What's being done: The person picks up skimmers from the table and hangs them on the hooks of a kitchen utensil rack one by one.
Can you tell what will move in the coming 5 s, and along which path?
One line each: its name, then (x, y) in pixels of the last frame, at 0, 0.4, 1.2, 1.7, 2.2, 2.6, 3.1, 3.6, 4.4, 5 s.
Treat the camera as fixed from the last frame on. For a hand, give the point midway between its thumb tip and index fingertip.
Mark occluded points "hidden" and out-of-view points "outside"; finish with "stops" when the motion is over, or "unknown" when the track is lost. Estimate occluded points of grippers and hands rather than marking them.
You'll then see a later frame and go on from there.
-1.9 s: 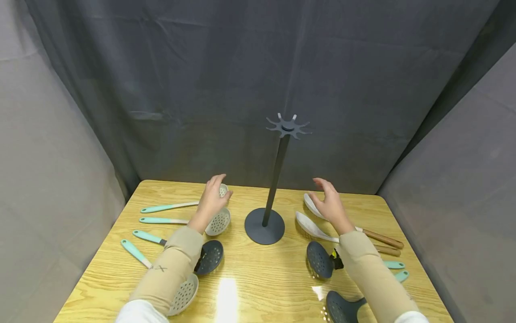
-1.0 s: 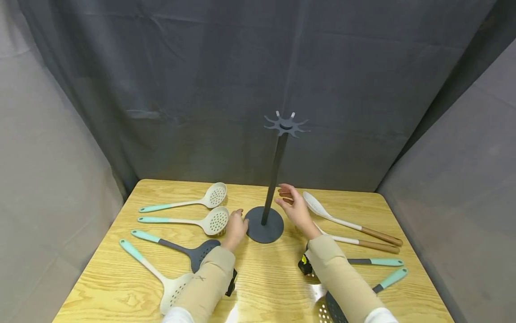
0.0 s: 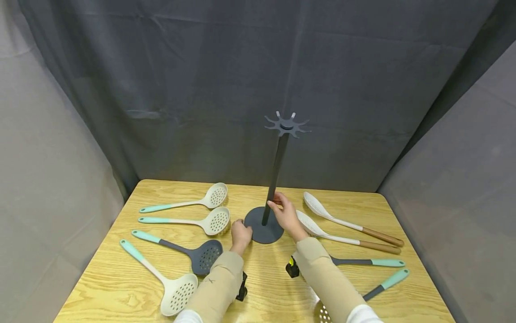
black utensil rack: (274, 180) (274, 180) (275, 181) (274, 183) (274, 184) (274, 186) (274, 188) (274, 192) (274, 197) (274, 198)
left hand: (254, 221) (254, 223) (253, 224) (253, 226) (253, 228) (252, 230) (252, 232) (252, 237) (252, 242) (252, 242)
right hand: (276, 197) (275, 197) (275, 198) (275, 201) (275, 203) (275, 204) (275, 206) (275, 210) (275, 215) (275, 216)

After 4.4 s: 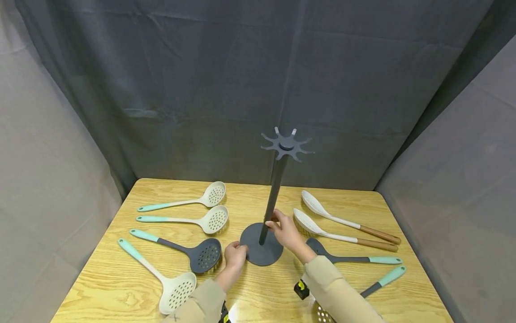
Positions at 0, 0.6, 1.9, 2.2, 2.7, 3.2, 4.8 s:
left hand: (250, 243) (250, 243) (275, 222) stops
right hand: (273, 219) (273, 220) (348, 224) (374, 237) (386, 252) (387, 261) unknown

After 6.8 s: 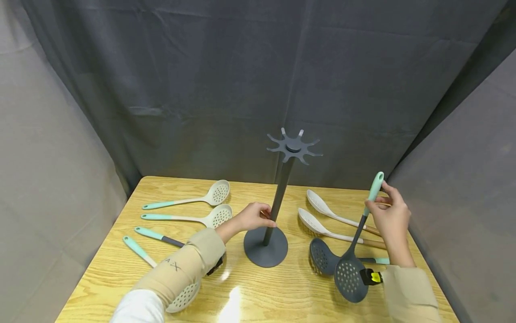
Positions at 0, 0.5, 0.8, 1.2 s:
dark skimmer with mint handle: (356, 238) (347, 209) (336, 196) hidden
right hand: (379, 189) (363, 164) (349, 153) unknown

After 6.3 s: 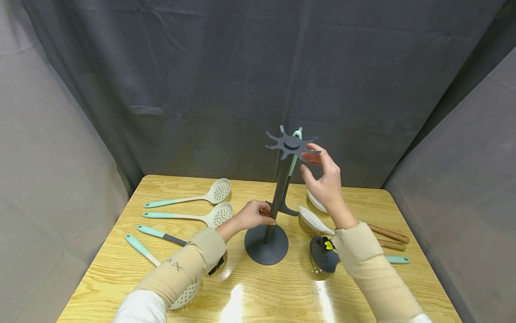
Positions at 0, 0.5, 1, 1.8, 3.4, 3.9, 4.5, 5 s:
dark skimmer with mint handle: (331, 258) (331, 258) (331, 258) (331, 258) hidden hidden (350, 247) (345, 231)
right hand: (312, 156) (345, 165) (383, 190) (406, 239) unknown

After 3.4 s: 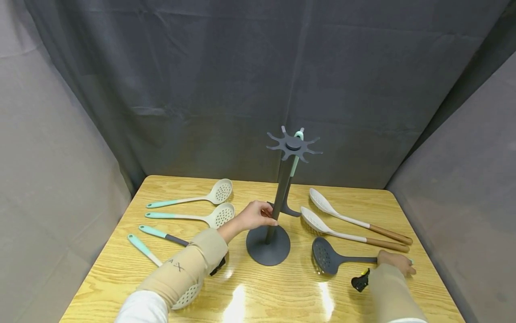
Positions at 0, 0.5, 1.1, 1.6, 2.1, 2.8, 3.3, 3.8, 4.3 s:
dark skimmer with mint handle: hidden hidden (352, 250) (347, 234) (343, 210) (338, 191) (333, 183) (327, 183) (327, 184)

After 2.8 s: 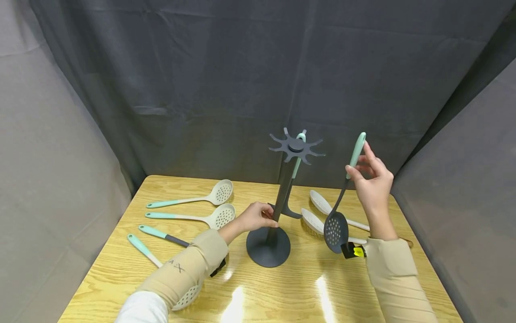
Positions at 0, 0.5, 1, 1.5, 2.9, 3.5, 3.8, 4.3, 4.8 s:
dark skimmer with mint handle: (342, 194) (336, 186) (330, 186) (330, 187) (313, 193) (308, 195) (307, 194) stops
right hand: (361, 155) (345, 151) (333, 152) (329, 154) (318, 164) (316, 166) stops

